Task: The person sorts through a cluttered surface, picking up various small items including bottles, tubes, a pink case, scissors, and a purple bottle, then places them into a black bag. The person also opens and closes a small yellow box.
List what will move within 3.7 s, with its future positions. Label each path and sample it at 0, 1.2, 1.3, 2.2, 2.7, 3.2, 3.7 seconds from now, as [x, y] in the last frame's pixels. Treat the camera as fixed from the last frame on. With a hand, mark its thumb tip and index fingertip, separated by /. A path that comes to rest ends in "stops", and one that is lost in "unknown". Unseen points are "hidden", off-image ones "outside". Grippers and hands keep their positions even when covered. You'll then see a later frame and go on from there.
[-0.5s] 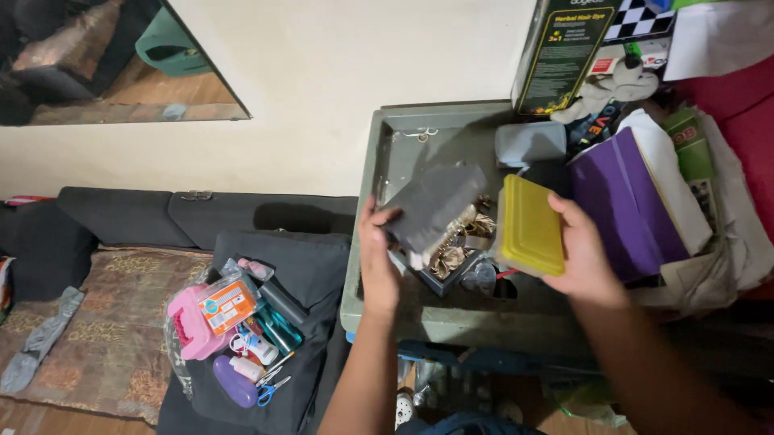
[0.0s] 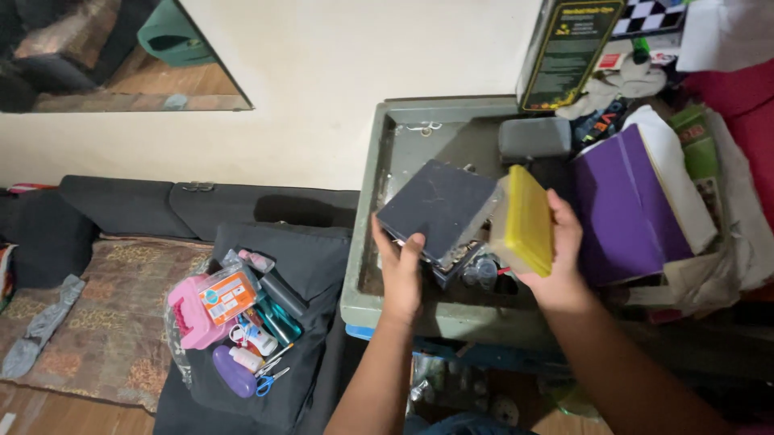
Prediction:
dark navy box: [435, 214] [232, 401] outside outside outside outside outside
small plastic box with yellow lid: [522, 222] [309, 351] [279, 406] outside outside outside outside
left hand: [418, 237]/[379, 210] outside outside outside outside outside outside
right hand: [553, 191]/[518, 185] [313, 313]/[283, 322] [270, 365]/[245, 374] outside outside outside outside

